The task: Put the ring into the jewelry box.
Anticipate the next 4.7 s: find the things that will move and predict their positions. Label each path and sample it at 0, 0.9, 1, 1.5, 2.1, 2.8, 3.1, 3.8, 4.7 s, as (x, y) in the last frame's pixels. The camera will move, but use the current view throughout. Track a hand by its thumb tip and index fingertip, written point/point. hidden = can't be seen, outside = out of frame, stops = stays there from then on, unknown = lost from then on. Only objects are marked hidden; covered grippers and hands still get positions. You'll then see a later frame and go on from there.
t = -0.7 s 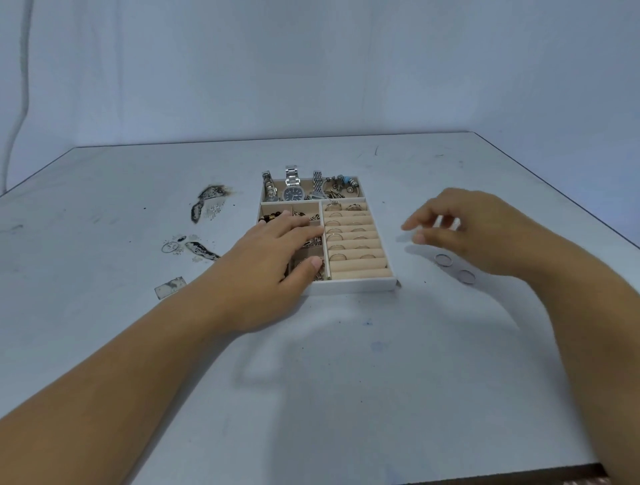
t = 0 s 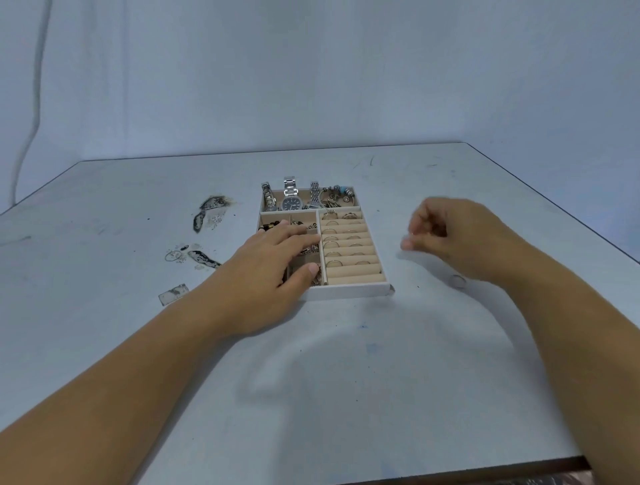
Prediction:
thin metal ring: (406, 245) (360, 240) (360, 239) (362, 240) (365, 238) (367, 243) (366, 246) (364, 269) (368, 272)
thin metal ring: hidden (241, 271) (241, 271) (243, 271) (258, 240) (340, 270) stops
left hand: (315, 262)/(324, 228) (208, 247)/(213, 239) (233, 260)/(229, 245) (249, 271)/(242, 269) (261, 236)/(260, 244) (341, 260)/(346, 260) (345, 268)/(350, 270) (309, 263)/(309, 228) (309, 265)/(311, 232)
right hand: (401, 244)/(412, 236) (360, 232)/(362, 231) (359, 232)/(361, 231) (361, 231)/(363, 231) (364, 230)/(365, 228) (365, 235)/(366, 234) (363, 238)/(364, 237) (360, 262)/(361, 260) (446, 289)/(446, 272)

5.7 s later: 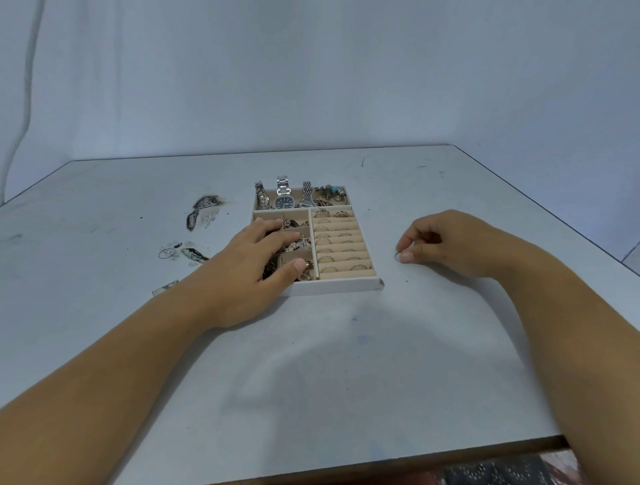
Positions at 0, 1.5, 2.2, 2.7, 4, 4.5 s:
thin metal ring: (400, 257) (329, 241) (338, 240) (359, 231) (354, 271) (361, 275)
thin metal ring: (167, 253) (165, 251) (188, 230) (326, 264) (330, 277) (330, 277)
left hand: (302, 259)/(302, 228) (167, 247)/(163, 237) (196, 229)/(182, 226) (327, 256)/(327, 255) (311, 301)/(286, 217) (311, 302)/(287, 218)
right hand: (397, 256)/(400, 253) (333, 238)/(332, 233) (344, 235)/(341, 231) (365, 224)/(363, 222) (354, 266)/(350, 265) (359, 246)/(345, 247)

